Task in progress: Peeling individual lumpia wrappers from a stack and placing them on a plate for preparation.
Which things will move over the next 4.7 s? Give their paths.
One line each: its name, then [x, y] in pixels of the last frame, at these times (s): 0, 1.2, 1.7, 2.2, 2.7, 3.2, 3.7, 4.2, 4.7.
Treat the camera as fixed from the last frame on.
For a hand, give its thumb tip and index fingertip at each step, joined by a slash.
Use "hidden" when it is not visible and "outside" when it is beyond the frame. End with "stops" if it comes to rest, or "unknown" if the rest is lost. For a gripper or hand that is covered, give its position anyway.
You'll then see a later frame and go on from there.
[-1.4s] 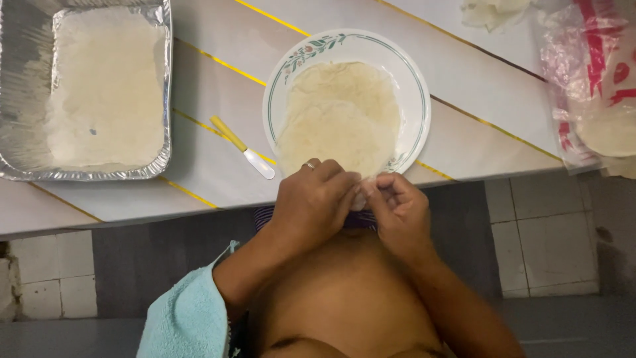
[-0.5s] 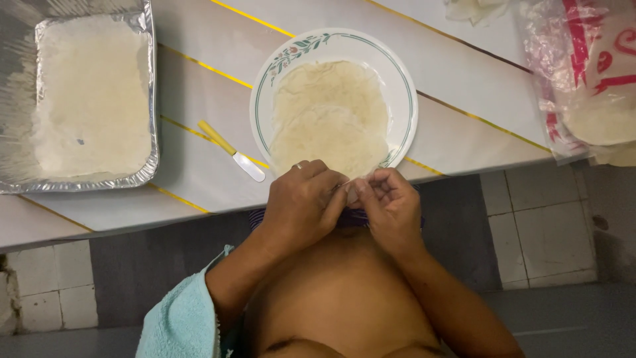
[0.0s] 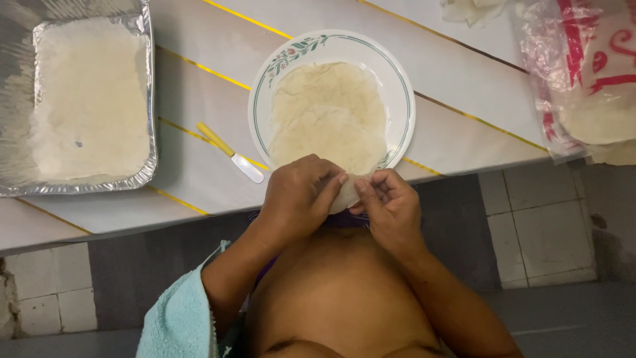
thin round lumpia wrappers stuck together: [328, 148] [331, 146] [325, 146] [325, 146] [318, 141] [320, 144] [315, 138] [320, 142] [320, 141]
left hand: [341, 177]/[339, 176] [337, 165]/[340, 170] [341, 167]/[339, 166] [329, 156]/[332, 165] [342, 169]/[338, 162] [321, 150]/[324, 159] [340, 168]/[329, 157] [331, 164]/[323, 163] [330, 161]/[327, 155]
right hand: [361, 182]/[363, 185] [357, 175]/[359, 177] [352, 170]/[353, 176] [353, 170]/[353, 177] [340, 173]/[343, 182] [344, 170]/[343, 178] [342, 156]/[344, 163] [345, 160]/[347, 171] [346, 159]/[347, 168]

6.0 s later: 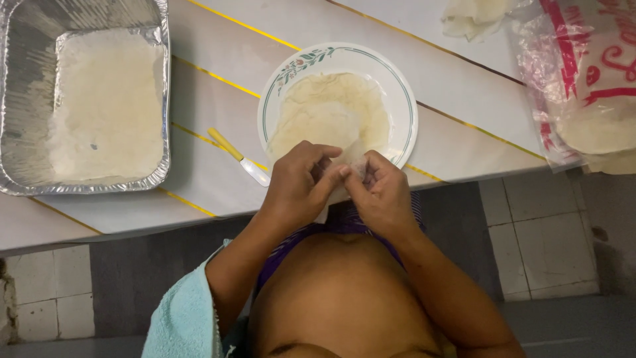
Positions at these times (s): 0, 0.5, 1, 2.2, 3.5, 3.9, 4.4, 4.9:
thin round lumpia wrappers stuck together: [320, 139] [322, 139] [321, 138] [323, 132] [333, 141] [337, 159] stops
left hand: [344, 166]/[337, 151] [338, 160]/[339, 155] [341, 167]/[341, 152] [338, 157]/[344, 140] [339, 149]/[340, 151] [330, 143]/[334, 144] [329, 148]/[330, 148] [324, 143]/[326, 146]
right hand: [347, 168]/[356, 182] [350, 162]/[354, 162] [355, 154]/[355, 157] [361, 154]/[357, 159] [353, 155]/[355, 163] [357, 155]/[358, 162] [345, 156]/[352, 159] [348, 156]/[354, 159]

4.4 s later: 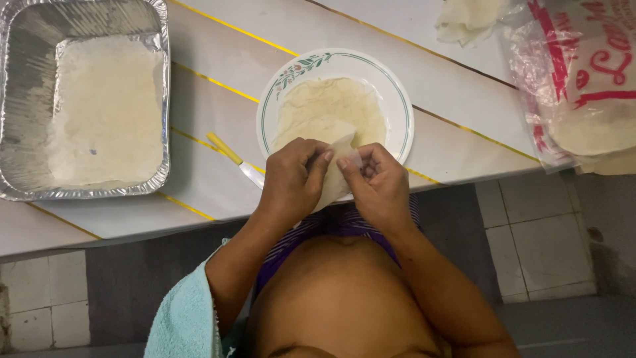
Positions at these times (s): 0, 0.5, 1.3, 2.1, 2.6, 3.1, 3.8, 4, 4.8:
left hand: [328, 151]/[329, 151] [324, 146]/[326, 149] [330, 161]/[325, 157] [317, 149]/[319, 154] [328, 162]/[328, 165] [332, 155]/[325, 162] [330, 157]/[325, 159] [328, 156]/[323, 157] [321, 152]/[318, 157]
right hand: [344, 159]/[350, 162] [346, 159]/[353, 162] [338, 157]/[345, 156] [347, 160]/[352, 166] [349, 150]/[351, 149] [351, 151]/[350, 153] [347, 152]/[350, 153] [351, 151]/[351, 158] [330, 167]/[346, 152]

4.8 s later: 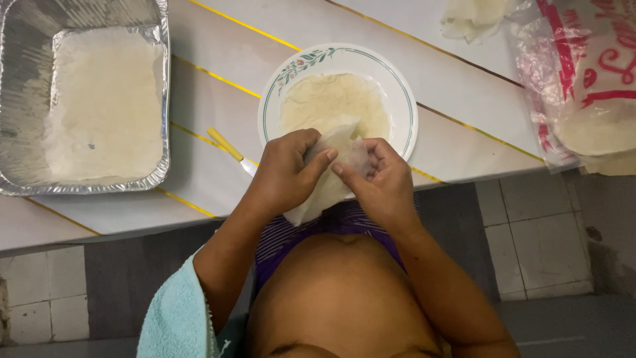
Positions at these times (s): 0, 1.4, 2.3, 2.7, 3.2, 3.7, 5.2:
thin round lumpia wrappers stuck together: [333, 165] [332, 153] [302, 160] [306, 159] [310, 161] [317, 155] [330, 157]
left hand: [324, 150]/[320, 154] [328, 147]/[308, 118] [290, 140]/[286, 148] [287, 142]/[282, 151] [299, 142]/[291, 145] [303, 142]/[299, 149] [323, 141]/[317, 144]
right hand: [334, 165]/[350, 150] [339, 162]/[347, 168] [311, 147]/[311, 154] [324, 143]/[323, 154] [331, 152]/[328, 160] [337, 145]/[338, 151] [342, 147]/[336, 153]

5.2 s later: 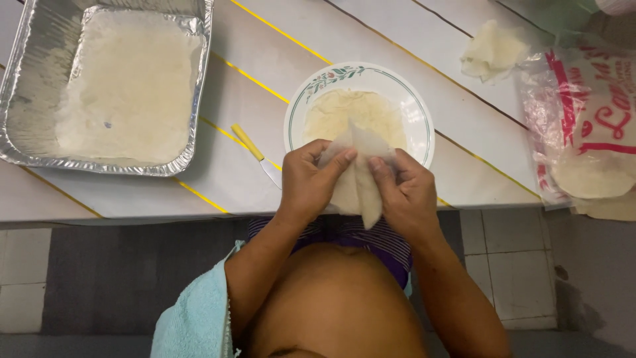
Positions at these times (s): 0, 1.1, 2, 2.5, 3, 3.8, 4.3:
thin round lumpia wrappers stuck together: [359, 168] [364, 167] [372, 166] [372, 166] [365, 160] [383, 165] [381, 165]
left hand: [353, 152]/[345, 154] [343, 149]/[338, 155] [367, 146]/[362, 148] [358, 144]/[351, 149] [363, 138]/[349, 132] [384, 153]/[371, 155] [376, 151]/[364, 156]
right hand: [374, 160]/[367, 165] [397, 153]/[387, 157] [383, 153]/[385, 147] [390, 155]/[386, 144] [372, 143]/[365, 131] [395, 158]/[397, 155] [397, 157]/[400, 155]

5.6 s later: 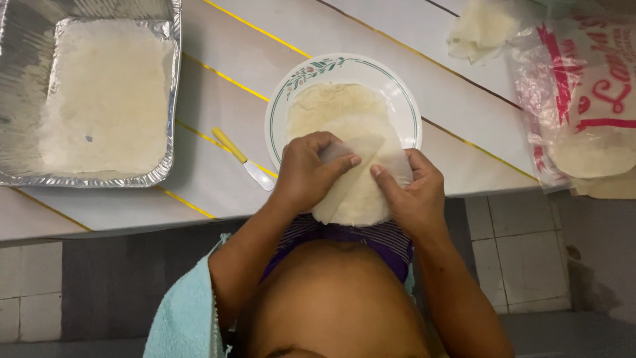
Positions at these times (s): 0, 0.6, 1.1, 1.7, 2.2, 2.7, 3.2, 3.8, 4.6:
thin round lumpia wrappers stuck together: [361, 170] [359, 173] [358, 178] [358, 176] [351, 167] [356, 172] [354, 177] [345, 177] [340, 176]
left hand: [357, 159]/[344, 152] [347, 149]/[340, 145] [353, 160]/[353, 147] [361, 166]/[367, 146] [363, 199]/[362, 169] [349, 170]/[342, 157] [357, 163]/[352, 146] [346, 156]/[340, 143] [338, 150]/[337, 149]
right hand: [372, 166]/[381, 162] [376, 171]/[390, 161] [373, 187]/[406, 157] [379, 173]/[405, 131] [368, 177]/[400, 128] [366, 171]/[389, 128] [369, 180]/[386, 134] [359, 173]/[376, 129] [351, 169]/[366, 129]

